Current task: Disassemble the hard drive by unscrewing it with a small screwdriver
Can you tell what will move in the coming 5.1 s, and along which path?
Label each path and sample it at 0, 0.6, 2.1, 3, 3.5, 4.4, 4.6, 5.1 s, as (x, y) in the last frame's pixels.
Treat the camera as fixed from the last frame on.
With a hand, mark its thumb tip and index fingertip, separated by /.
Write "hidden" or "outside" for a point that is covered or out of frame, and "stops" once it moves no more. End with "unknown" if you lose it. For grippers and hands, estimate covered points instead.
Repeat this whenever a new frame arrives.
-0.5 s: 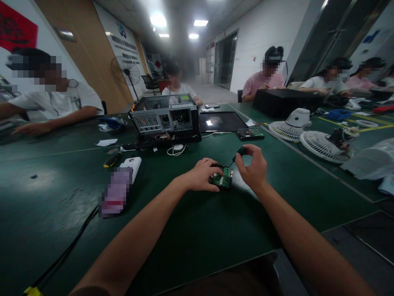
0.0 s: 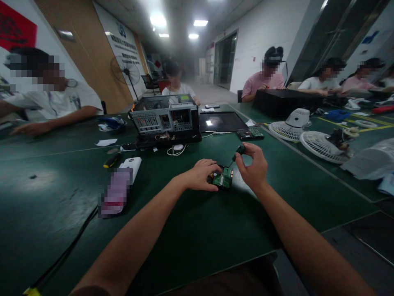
small screwdriver with dark green handle: (238, 153) (237, 153) (238, 153) (237, 153) (238, 152) (238, 153) (238, 154) (269, 148)
right hand: (238, 155)/(244, 145) (239, 154)/(242, 144) (241, 153)/(246, 144) (239, 154)/(244, 144) (239, 154)/(244, 142) (237, 156)/(243, 141) (235, 156)/(244, 141) (265, 149)/(269, 138)

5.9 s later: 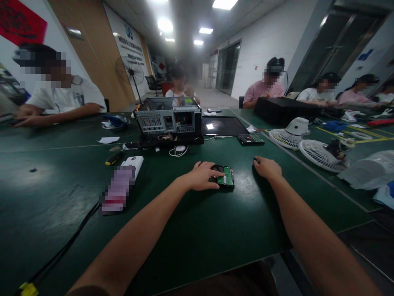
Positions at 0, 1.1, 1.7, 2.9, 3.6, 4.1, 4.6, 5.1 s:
small screwdriver with dark green handle: (257, 160) (236, 170) (235, 171) (254, 159) (250, 161) stops
right hand: (254, 161)/(255, 158) (231, 171)/(230, 171) (231, 172)/(230, 172) (262, 148)/(256, 155) (257, 150)/(252, 156) (254, 151)/(250, 157) (255, 151)/(251, 156) (253, 151)/(248, 157)

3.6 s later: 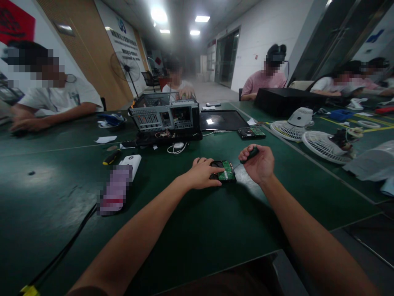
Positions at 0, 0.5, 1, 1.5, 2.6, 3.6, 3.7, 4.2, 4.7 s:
small screwdriver with dark green handle: (251, 155) (248, 156) (250, 156) (247, 156) (235, 157) (244, 154) (243, 154) (241, 156) (239, 156)
right hand: (258, 144)/(253, 151) (255, 145)/(251, 151) (256, 145)/(252, 151) (253, 145)/(249, 151) (233, 147)/(232, 155) (250, 145)/(242, 149) (249, 145)/(242, 150) (245, 148)/(239, 151) (244, 145)/(242, 147)

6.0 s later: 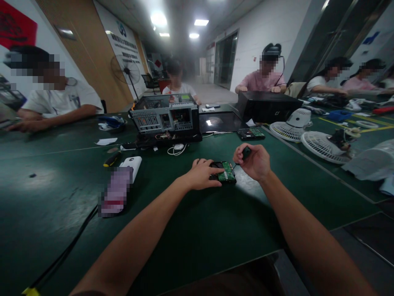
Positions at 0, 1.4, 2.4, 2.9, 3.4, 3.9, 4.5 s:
small screwdriver with dark green handle: (244, 155) (242, 158) (243, 156) (239, 159) (241, 160) (242, 157) (235, 157)
right hand: (249, 145)/(243, 151) (245, 150)/(239, 148) (241, 145)/(238, 150) (241, 146)/(236, 150) (241, 148)/(238, 154) (245, 146)/(238, 154) (239, 148)/(234, 146)

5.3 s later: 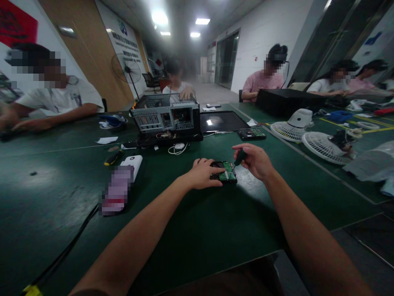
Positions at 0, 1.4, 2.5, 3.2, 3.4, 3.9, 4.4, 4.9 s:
right hand: (242, 149)/(235, 149) (245, 148)/(239, 148) (246, 148)/(239, 148) (245, 150)/(242, 150) (248, 151)/(247, 151) (248, 150)/(243, 155) (245, 150)/(240, 154) (247, 147)/(237, 147)

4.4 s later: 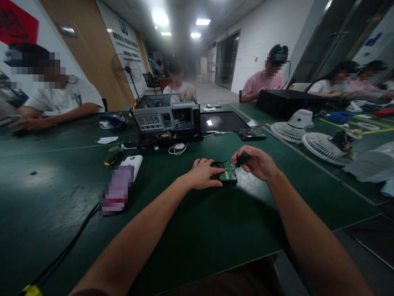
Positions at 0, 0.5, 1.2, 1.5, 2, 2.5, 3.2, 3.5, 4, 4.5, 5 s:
small screwdriver with dark green handle: (242, 160) (241, 156) (241, 160) (242, 162) (245, 162) (244, 159) (242, 160) (239, 159) (239, 154) (247, 155) (274, 152)
right hand: (245, 151)/(240, 155) (247, 147)/(238, 148) (244, 155)/(243, 151) (247, 156)/(244, 157) (247, 155)/(242, 158) (248, 151)/(243, 155) (246, 153)/(239, 152) (243, 152)/(236, 151) (235, 152)/(243, 147) (236, 150)/(241, 152) (271, 153)/(269, 149)

